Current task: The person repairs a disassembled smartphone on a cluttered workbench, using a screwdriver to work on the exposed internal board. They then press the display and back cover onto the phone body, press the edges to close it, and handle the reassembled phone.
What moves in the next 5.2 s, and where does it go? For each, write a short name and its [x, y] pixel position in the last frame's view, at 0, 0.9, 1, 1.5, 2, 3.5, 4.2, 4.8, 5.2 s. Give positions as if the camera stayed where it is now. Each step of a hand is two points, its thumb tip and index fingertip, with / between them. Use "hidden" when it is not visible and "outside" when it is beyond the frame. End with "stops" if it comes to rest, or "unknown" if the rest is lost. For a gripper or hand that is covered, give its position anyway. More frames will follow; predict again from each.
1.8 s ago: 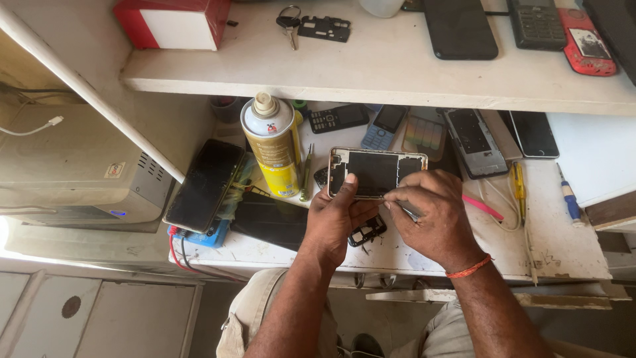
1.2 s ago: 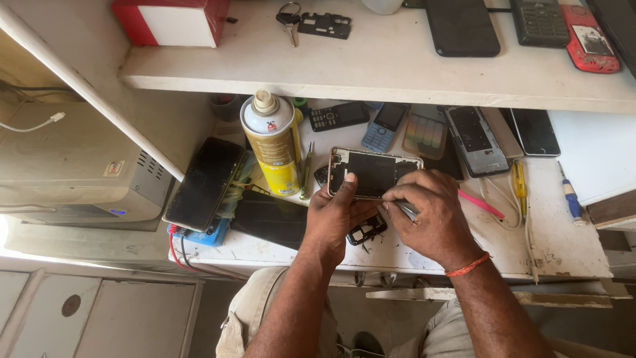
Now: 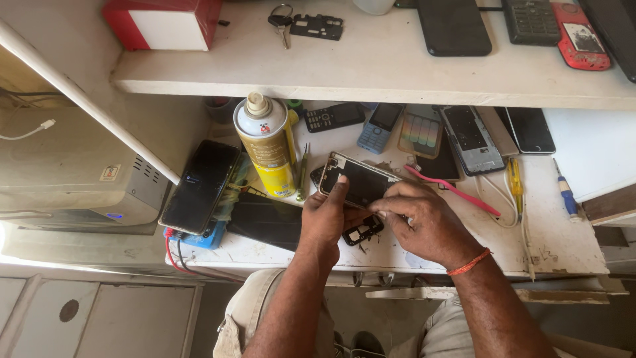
pink phone back cover with black inner lining: [364, 185] [366, 185] [365, 185] [367, 185] [368, 186] [368, 181] [368, 178] [370, 176] [376, 173]
left hand: [343, 180]/[356, 190] [344, 181]/[357, 192] [345, 181]/[357, 191] [349, 181]/[360, 195] [350, 181]/[361, 194] [347, 181]/[356, 185] [345, 179]/[356, 183] [347, 178]/[360, 181] [351, 177]/[363, 179]
right hand: [390, 216]/[374, 209] [381, 217]/[380, 212] [380, 215]/[380, 211] [384, 215]/[381, 211] [384, 216]/[384, 212] [383, 209]/[384, 202] [383, 207]/[387, 203] [389, 203]/[390, 194] [393, 199]/[393, 192]

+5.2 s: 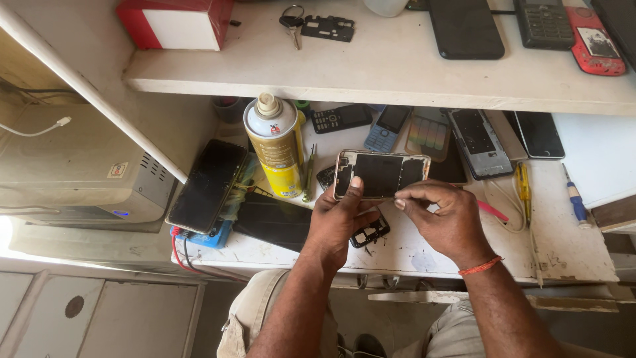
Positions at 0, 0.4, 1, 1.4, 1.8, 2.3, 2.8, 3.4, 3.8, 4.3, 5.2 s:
pink phone back cover with black inner lining: [383, 175] [387, 175] [389, 175] [384, 173] [383, 173] [379, 170] [377, 169] [378, 167] [377, 169] [390, 177] [387, 194]
left hand: [358, 179]/[369, 180] [363, 185]/[369, 183] [365, 185]/[371, 183] [361, 183]/[367, 179] [359, 184]/[366, 181] [357, 182]/[364, 179] [356, 183]/[364, 179] [353, 181]/[359, 175] [356, 182]/[362, 178] [368, 187]/[372, 184] [366, 180]/[390, 199]
right hand: [399, 202]/[399, 195] [397, 201]/[396, 194] [398, 200]/[397, 192] [398, 200]/[393, 190] [397, 201]/[391, 192] [402, 198]/[397, 185] [397, 199]/[391, 190] [424, 193]/[409, 174] [418, 184]/[435, 157] [398, 194]/[408, 179] [398, 199]/[412, 161]

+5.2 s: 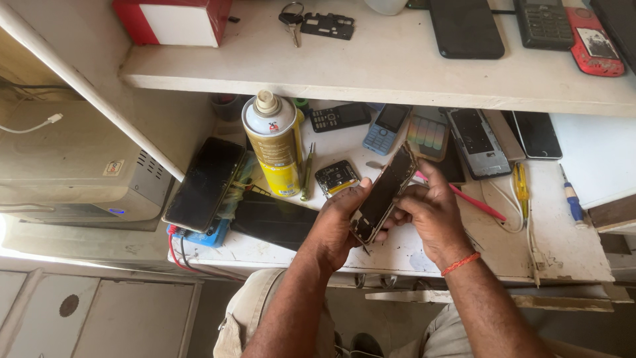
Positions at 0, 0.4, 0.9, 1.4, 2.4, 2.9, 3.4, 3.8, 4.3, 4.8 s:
pink phone back cover with black inner lining: [385, 194] [383, 195] [378, 193] [339, 172] [332, 171] [335, 173] [343, 180] [344, 180] [349, 181] [350, 181]
smartphone body with yellow-edged battery and black screen: [351, 200] [351, 200] [351, 200] [357, 205] [361, 193] [384, 191] [385, 182] [380, 186] stops
left hand: [364, 179]/[388, 198] [368, 181]/[391, 199] [365, 180]/[383, 196] [329, 169]/[339, 174] [319, 166]/[334, 173] [323, 170]/[338, 183] [334, 173]/[349, 190] [333, 173]/[353, 187] [342, 175]/[361, 186] [344, 177]/[361, 185]
right hand: [396, 199]/[410, 160] [396, 201]/[403, 160] [406, 190]/[410, 160] [362, 217]/[378, 203] [349, 216]/[372, 192] [394, 193]/[390, 193] [392, 194]/[394, 192] [387, 197]/[389, 197] [383, 197]/[386, 190] [381, 205]/[386, 182]

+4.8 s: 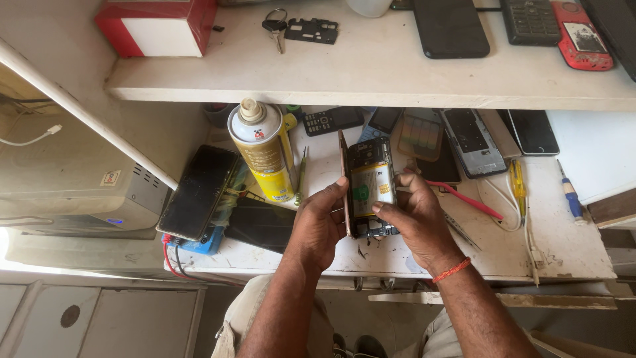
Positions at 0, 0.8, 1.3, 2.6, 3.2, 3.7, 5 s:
pink phone back cover with black inner lining: [346, 184] [350, 183] [355, 189] [360, 193] [352, 186] [350, 185] [344, 179]
smartphone body with yellow-edged battery and black screen: [373, 188] [376, 187] [376, 192] [368, 191] [360, 185] [357, 184] [348, 179]
left hand: [339, 180]/[357, 187] [345, 182]/[358, 192] [352, 186]/[364, 191] [363, 191]/[373, 194] [351, 182]/[366, 189] [347, 179]/[368, 191] [336, 186]/[331, 163]
right hand: [378, 206]/[382, 183] [393, 189]/[392, 189] [391, 192]/[391, 192] [378, 201]/[371, 195] [372, 209]/[359, 184] [367, 221]/[359, 182] [355, 216]/[354, 213]

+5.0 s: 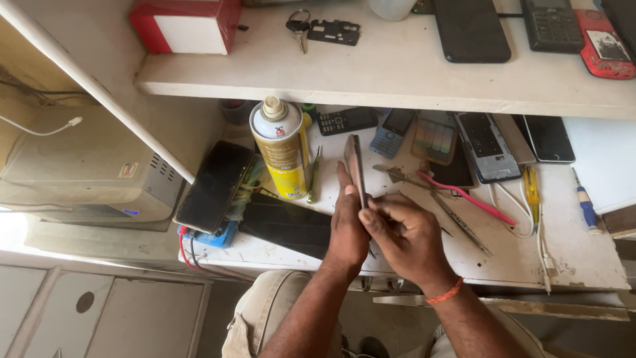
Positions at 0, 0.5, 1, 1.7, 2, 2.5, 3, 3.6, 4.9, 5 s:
pink phone back cover with black inner lining: [356, 179] [375, 201] [381, 208] [399, 226] [386, 234] [386, 242] [385, 245] [387, 214] [389, 176] [394, 172]
smartphone body with yellow-edged battery and black screen: [361, 179] [383, 199] [385, 207] [399, 226] [386, 234] [386, 242] [385, 245] [387, 214] [389, 176] [394, 172]
left hand: [348, 186]/[343, 163] [360, 196]/[373, 199] [354, 186]/[383, 194] [371, 190]/[394, 198] [363, 182]/[379, 191] [361, 186]/[370, 197] [361, 181]/[371, 200] [350, 175]/[370, 189] [363, 181]/[380, 210] [364, 181]/[380, 206]
right hand: [366, 216]/[365, 213] [375, 204]/[379, 218] [392, 207]/[395, 226] [419, 183]/[405, 201] [407, 191]/[399, 213] [406, 187]/[391, 199] [399, 183]/[383, 193] [406, 187]/[394, 208] [405, 184]/[405, 206] [408, 188]/[405, 212]

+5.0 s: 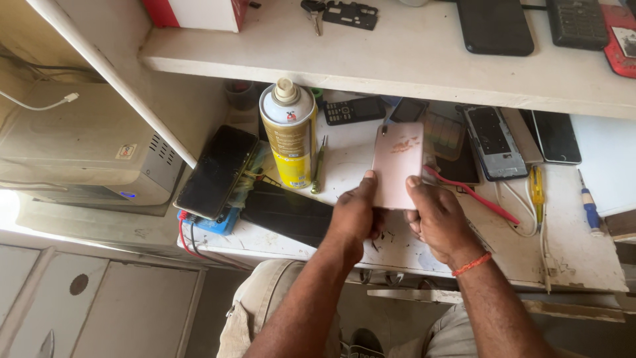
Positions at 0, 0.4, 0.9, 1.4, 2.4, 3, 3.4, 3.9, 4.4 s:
pink phone back cover with black inner lining: [399, 166] [383, 193] [383, 197] [398, 201] [417, 179] [415, 184] [414, 181] [414, 177] [409, 182]
smartphone body with yellow-edged battery and black screen: [399, 166] [383, 193] [383, 197] [398, 201] [416, 176] [412, 171] [429, 180] [414, 174] [409, 179]
left hand: [367, 173]/[383, 200] [356, 175]/[368, 187] [360, 175]/[373, 190] [375, 176]/[382, 192] [397, 197]/[397, 179] [390, 197]/[398, 179] [391, 178]/[395, 189] [393, 189]/[393, 174] [388, 188]/[377, 173]
right hand: [412, 182]/[408, 207] [401, 185]/[384, 192] [402, 181]/[392, 202] [423, 166]/[405, 163] [455, 172]/[450, 155] [450, 171]/[441, 134] [485, 164]/[459, 138] [464, 162]/[464, 152] [436, 174]/[449, 163]

